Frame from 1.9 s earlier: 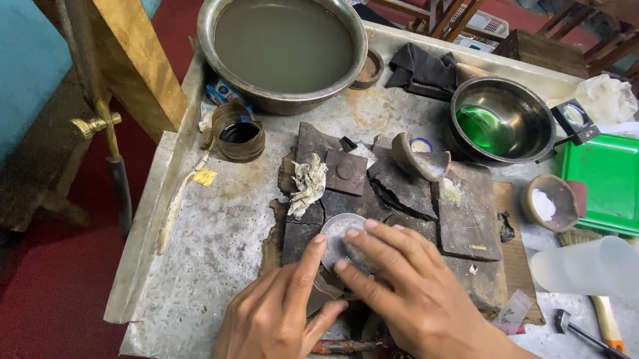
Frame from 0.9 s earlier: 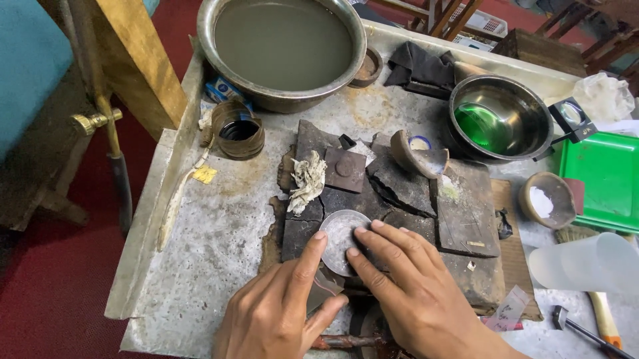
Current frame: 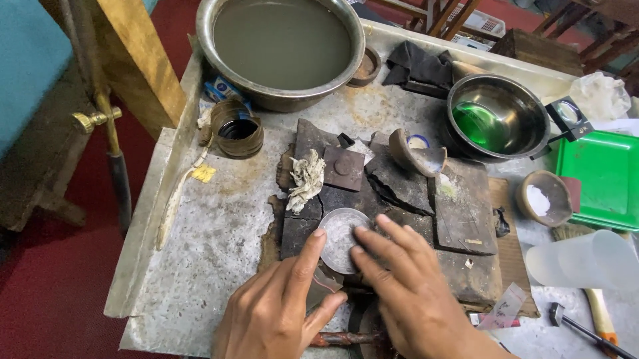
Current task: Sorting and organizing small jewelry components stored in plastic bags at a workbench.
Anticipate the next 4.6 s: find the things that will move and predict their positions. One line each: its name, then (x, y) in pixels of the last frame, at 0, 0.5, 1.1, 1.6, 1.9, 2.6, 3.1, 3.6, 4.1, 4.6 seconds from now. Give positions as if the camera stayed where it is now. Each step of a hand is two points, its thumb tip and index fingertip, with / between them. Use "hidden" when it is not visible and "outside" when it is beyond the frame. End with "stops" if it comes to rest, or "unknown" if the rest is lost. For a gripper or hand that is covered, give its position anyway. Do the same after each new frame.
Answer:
long clear zip bag: (323, 284) (370, 289) (426, 295) (497, 317) stops
left hand: (342, 289)/(319, 234) (348, 313)/(335, 275) outside/(339, 326) outside/(249, 354) outside outside outside outside outside outside
right hand: (381, 288)/(353, 253) (344, 321)/(331, 299) (465, 329)/(479, 322) (541, 338)/(547, 316) outside outside outside outside outside outside

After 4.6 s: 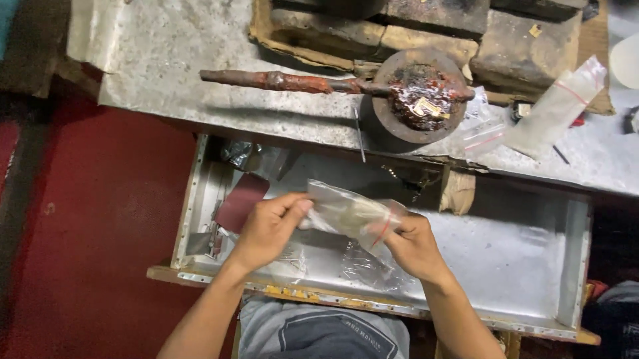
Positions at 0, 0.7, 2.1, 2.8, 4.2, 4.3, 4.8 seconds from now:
large clear outer zip bag: (351, 213) (278, 192) stops
bundle of small yellowish packets: (354, 215) (375, 231) (289, 229) (290, 231) (328, 231) (328, 233) (311, 232)
left hand: (307, 208)/(318, 204) (265, 217)/(247, 186) (263, 200)/(301, 192) (267, 199)/(306, 194) (328, 225)/(345, 216) (328, 225)/(346, 215) (321, 227)/(332, 205)
right hand: (367, 227)/(363, 236) (387, 240)/(377, 240) (395, 228)/(369, 215) (384, 232)/(384, 206) (346, 238)/(345, 223) (353, 230)/(349, 222) (357, 225)/(359, 213)

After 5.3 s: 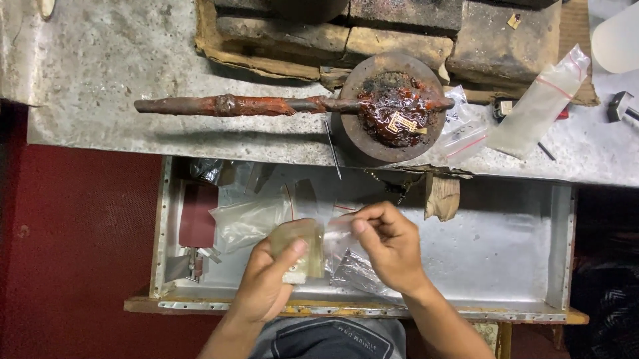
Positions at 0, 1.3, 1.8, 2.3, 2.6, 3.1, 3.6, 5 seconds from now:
bundle of small yellowish packets: (298, 249) (248, 236) (258, 237) (297, 251) (299, 250) (273, 234) (283, 235) (291, 237)
small shiny labeled packet: (339, 235) (324, 230) (322, 221) (314, 211) stops
small packet of white stones: hidden hidden hidden hidden (316, 235) (337, 232) (318, 245) (349, 238)
left hand: (305, 247)/(312, 225) (248, 235)/(271, 215) (258, 235)/(287, 220) (301, 249)/(314, 227) (301, 250)/(315, 230) (269, 237)/(289, 212) (300, 238)/(302, 215) (290, 230)/(314, 220)
right hand: (356, 223)/(355, 222) (354, 222)/(353, 215) (339, 227)/(344, 206) (318, 238)/(322, 219) (326, 228)/(325, 222) (353, 228)/(350, 222) (324, 241)/(321, 228) (350, 236)/(357, 224)

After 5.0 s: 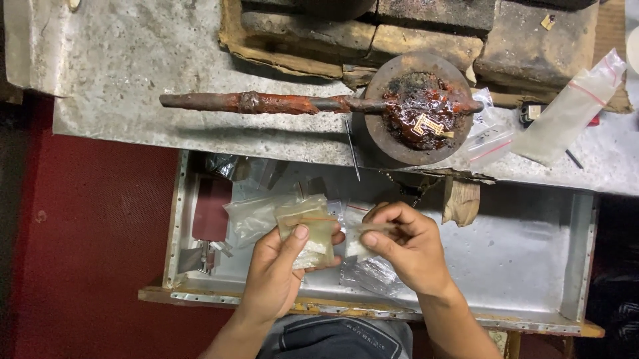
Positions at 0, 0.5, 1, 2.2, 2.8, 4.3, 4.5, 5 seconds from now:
bundle of small yellowish packets: (306, 235) (296, 231) (291, 240) (289, 255) (297, 266) (293, 264) (293, 264) (302, 252)
small packet of white stones: (363, 239) (359, 231) hidden (357, 211) stops
small packet of white stones: hidden hidden (352, 223) (340, 245) (344, 254) (341, 255) (341, 255) (360, 247)
left hand: (305, 229)/(329, 220) (295, 226)/(316, 223) (295, 236)/(306, 214) (310, 260)/(311, 230) (322, 270)/(320, 248) (317, 266)/(308, 237) (315, 265)/(309, 238) (297, 253)/(311, 220)
right hand: (365, 237)/(371, 225) (351, 241)/(352, 230) (370, 224)/(371, 227) (356, 240)/(362, 247) (349, 264)/(357, 242) (349, 262)/(355, 244) (349, 263)/(356, 241) (367, 241)/(370, 235)

